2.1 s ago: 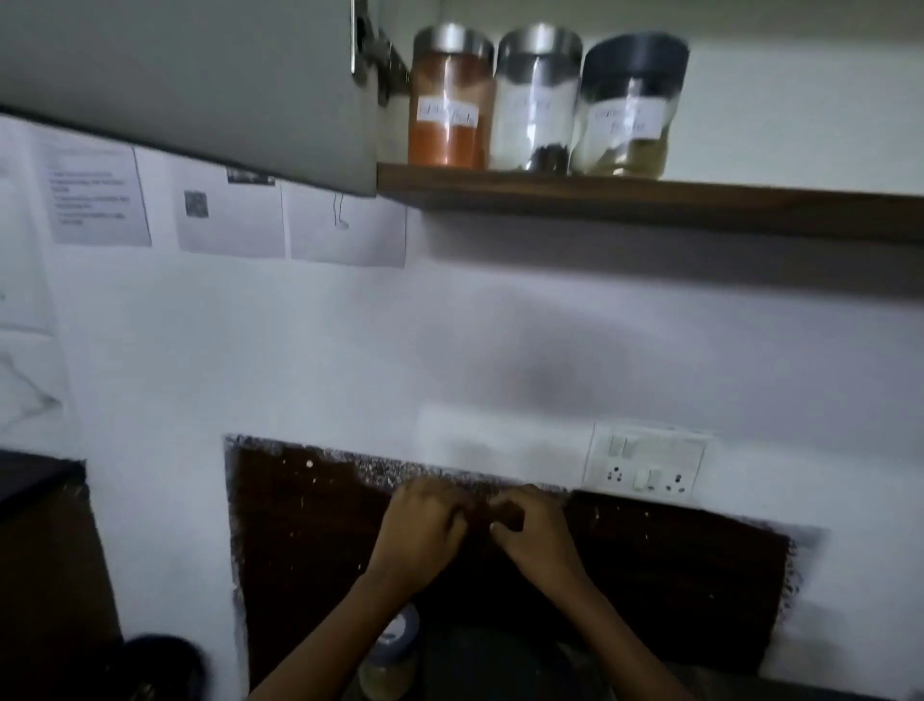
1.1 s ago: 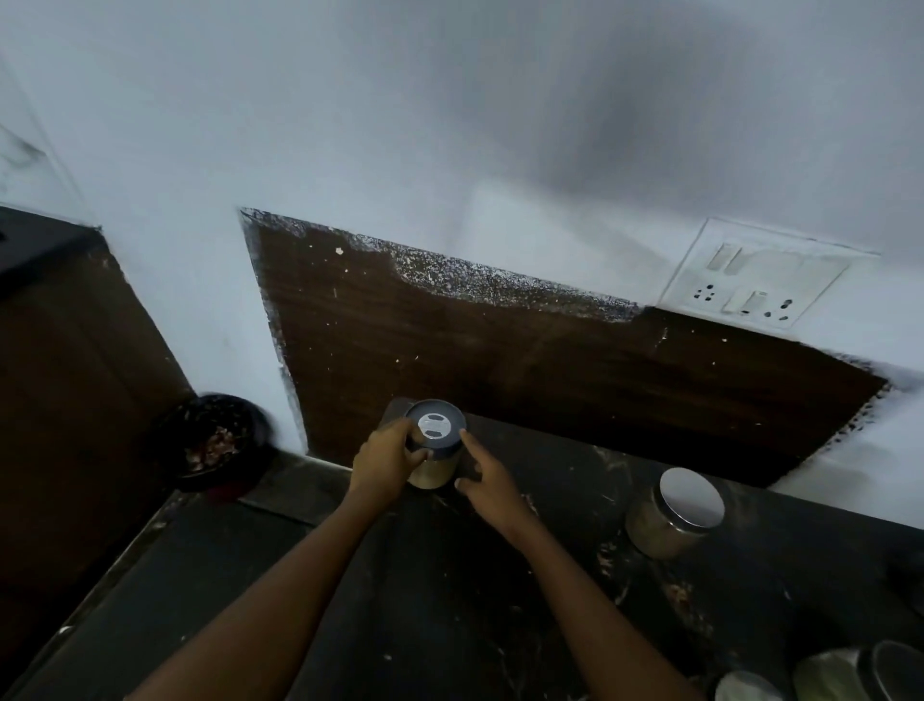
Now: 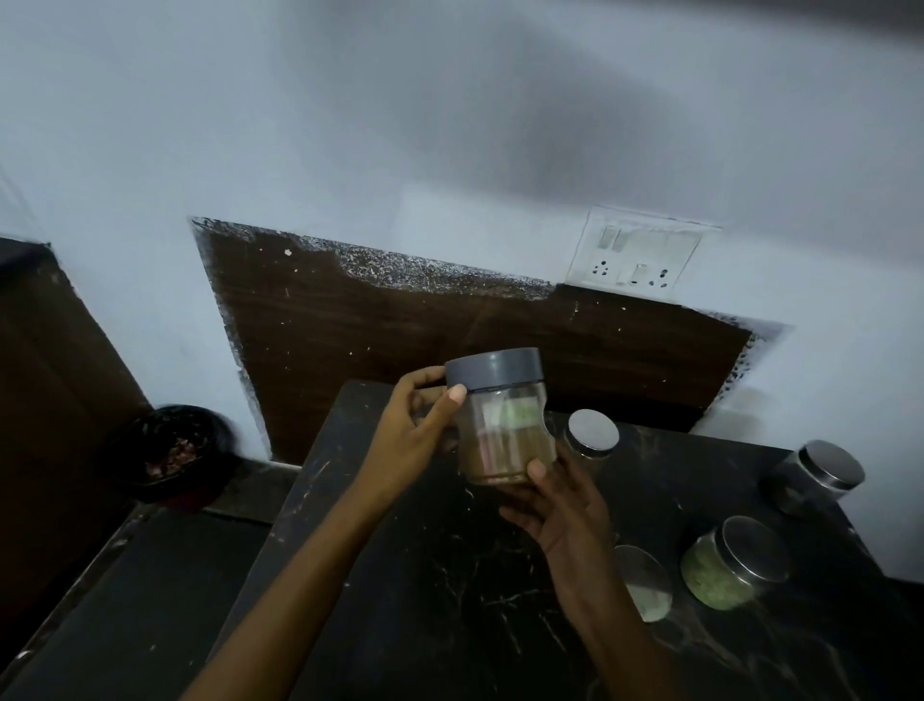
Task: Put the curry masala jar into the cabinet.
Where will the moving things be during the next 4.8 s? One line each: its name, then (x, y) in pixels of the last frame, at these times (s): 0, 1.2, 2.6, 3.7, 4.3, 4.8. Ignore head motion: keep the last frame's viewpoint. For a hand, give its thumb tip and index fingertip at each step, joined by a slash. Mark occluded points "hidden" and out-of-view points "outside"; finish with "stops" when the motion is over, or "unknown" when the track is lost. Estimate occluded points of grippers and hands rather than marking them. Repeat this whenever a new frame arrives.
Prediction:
garam masala jar with grey lid: (500, 416) (519, 409) outside outside stops
left hand: (459, 393)/(449, 363) (461, 359)/(516, 386) outside outside outside (700, 316)/(714, 316)
right hand: (532, 471)/(536, 430) (494, 476)/(561, 410) outside outside outside (706, 379)/(718, 348)

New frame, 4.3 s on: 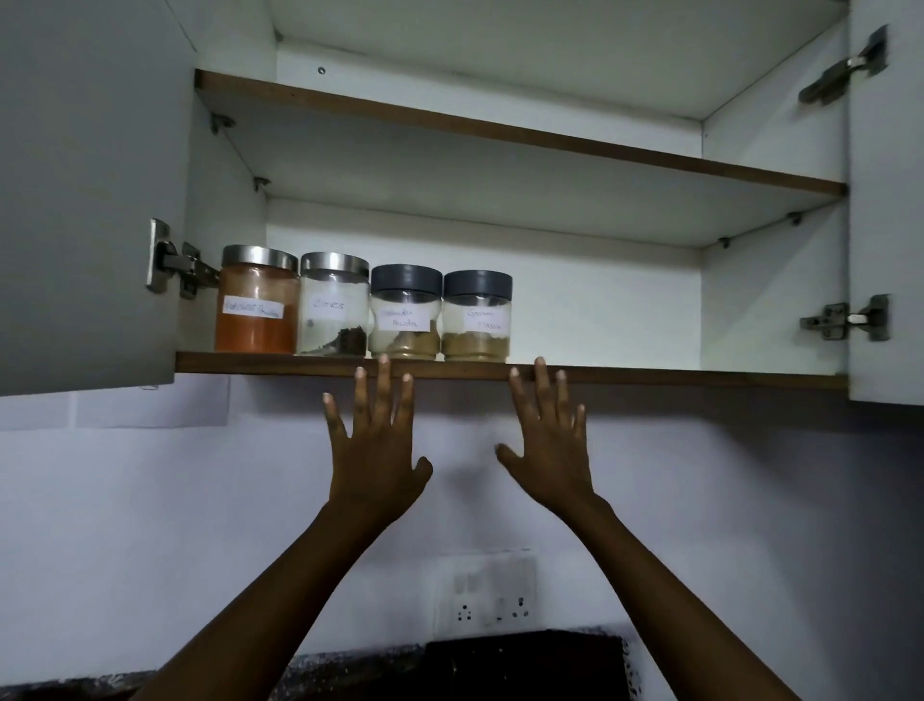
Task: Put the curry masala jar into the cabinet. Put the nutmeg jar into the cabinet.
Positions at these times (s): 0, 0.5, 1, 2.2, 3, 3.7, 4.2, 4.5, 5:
left hand: (432, 447)/(406, 365) outside/(547, 699) outside outside outside outside outside outside outside/(543, 700)
right hand: (493, 440)/(516, 368) outside outside outside outside outside outside outside (562, 606)/(543, 593)

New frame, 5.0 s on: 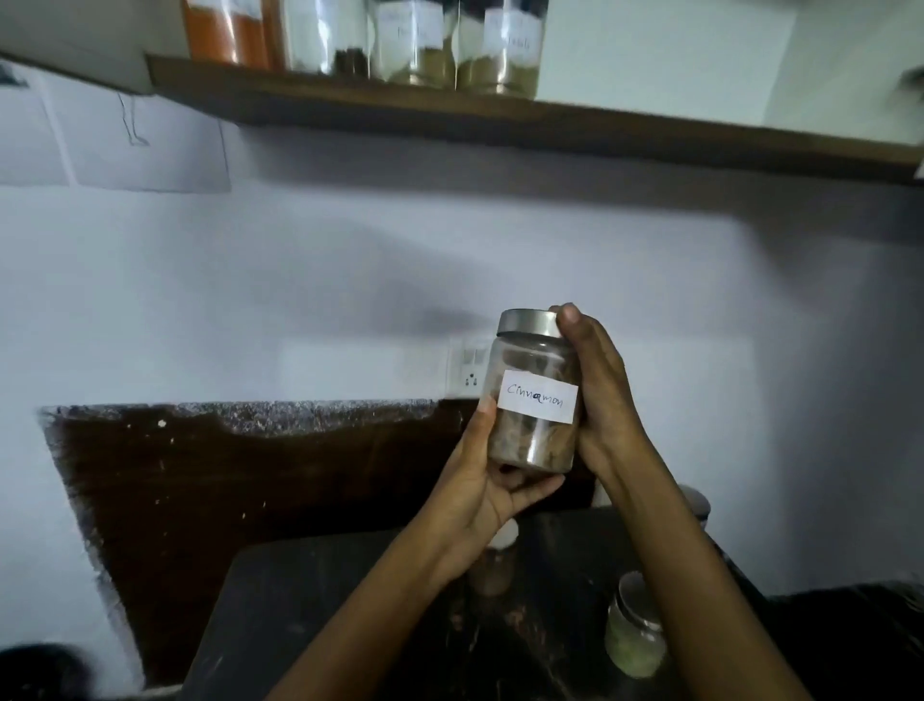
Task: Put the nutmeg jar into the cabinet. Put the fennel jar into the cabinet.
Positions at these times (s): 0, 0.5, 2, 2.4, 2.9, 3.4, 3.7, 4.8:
cinnamon jar with steel lid: (533, 392) (608, 91) (582, 37) stops
fennel jar with steel lid: (637, 626) (637, 626) (637, 626) (637, 626) (637, 626) (595, 590) (572, 544) (554, 504)
left hand: (501, 399)/(532, 395) (564, 95)/(540, 75) (506, 207)/(519, 115) (583, 399)/(601, 374) (606, 607)/(612, 577) (555, 595)/(559, 570) (549, 532)/(560, 525) (531, 506)/(546, 510)
right hand: (560, 313)/(543, 316) outside (613, 121)/(677, 83) (642, 393)/(650, 361) (640, 618)/(654, 566) (620, 568)/(619, 548) (609, 494)/(596, 491) (577, 432)/(552, 444)

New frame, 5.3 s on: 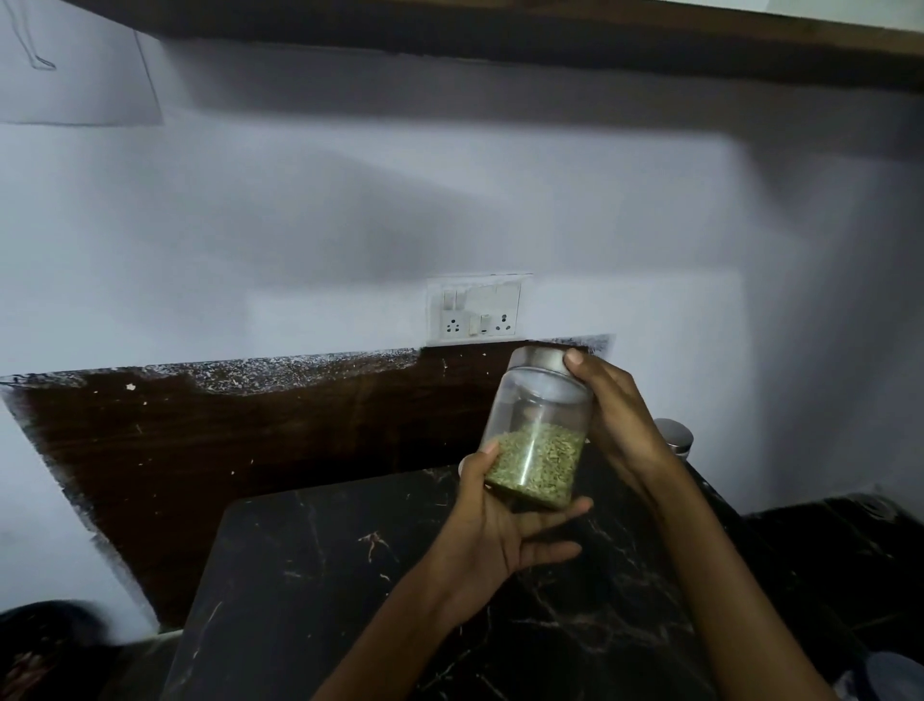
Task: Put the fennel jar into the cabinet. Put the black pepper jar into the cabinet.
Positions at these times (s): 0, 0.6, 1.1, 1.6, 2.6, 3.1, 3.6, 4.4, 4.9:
fennel jar with steel lid: (537, 428) (527, 426) (520, 421) (521, 270) outside outside outside hidden hidden
black pepper jar with grey lid: (884, 681) (884, 681) (884, 681) (884, 681) (884, 681) (884, 681) (884, 681) (884, 681) outside
left hand: (501, 437)/(544, 443) (486, 431)/(558, 445) (468, 429)/(569, 452) (468, 287)/(563, 310) (457, 114)/outside (458, 116)/outside (464, 112)/outside (733, 454)/(746, 455) (770, 614)/(781, 616)
right hand: (560, 355)/(530, 359) (552, 341)/(517, 340) (530, 332)/(504, 341) (541, 258)/(530, 230) outside outside outside (839, 522)/(824, 503) outside/(867, 633)

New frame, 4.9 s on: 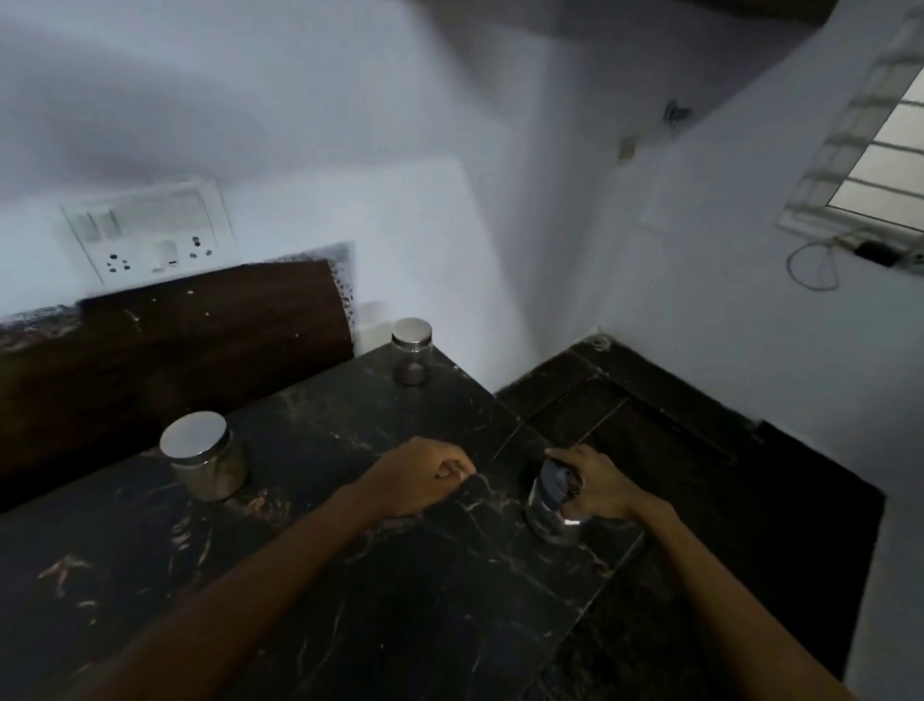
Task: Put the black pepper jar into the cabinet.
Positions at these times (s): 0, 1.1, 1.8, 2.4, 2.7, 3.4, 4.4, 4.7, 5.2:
black pepper jar with grey lid: (557, 500) (279, 435) (276, 425) (267, 413) (259, 415) (267, 398) outside outside outside
left hand: (462, 473)/(474, 469) (300, 471)/(308, 416) (297, 464)/(298, 410) (232, 415)/(329, 410) (253, 413)/(339, 413) (238, 388)/(339, 405) outside outside outside
right hand: (559, 512)/(548, 449) (348, 362)/(328, 373) (351, 343)/(310, 350) (335, 345)/(314, 341) (313, 343)/(309, 339) (274, 328)/(277, 321) outside outside outside

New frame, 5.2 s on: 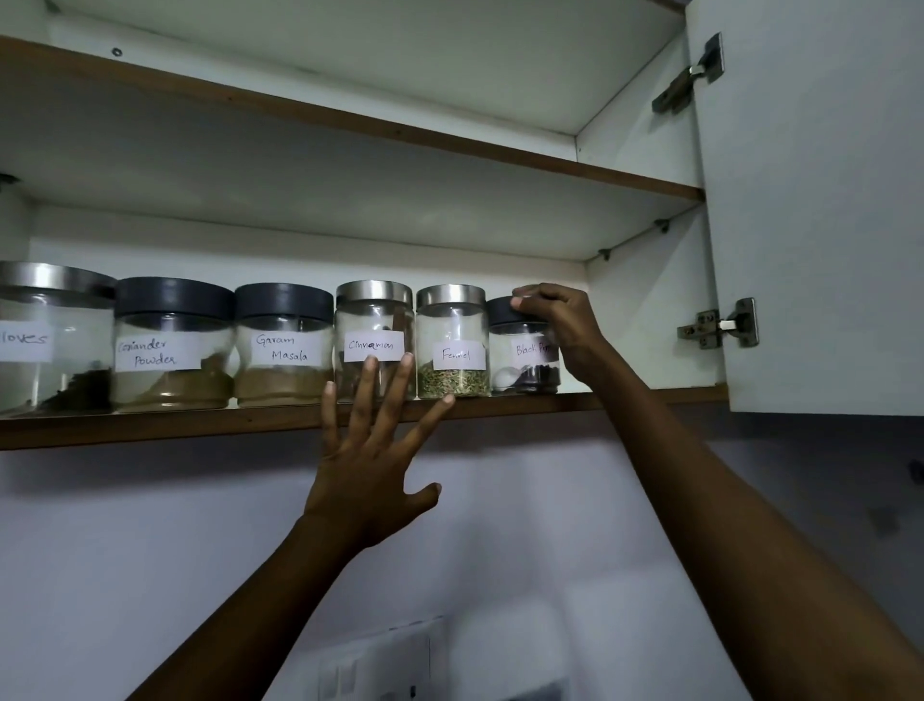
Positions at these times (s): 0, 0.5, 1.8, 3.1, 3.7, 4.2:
left hand: (437, 493)/(439, 394) (468, 643)/(489, 564) outside outside outside outside
right hand: (511, 306)/(512, 300) (603, 469)/(595, 452) outside outside outside outside

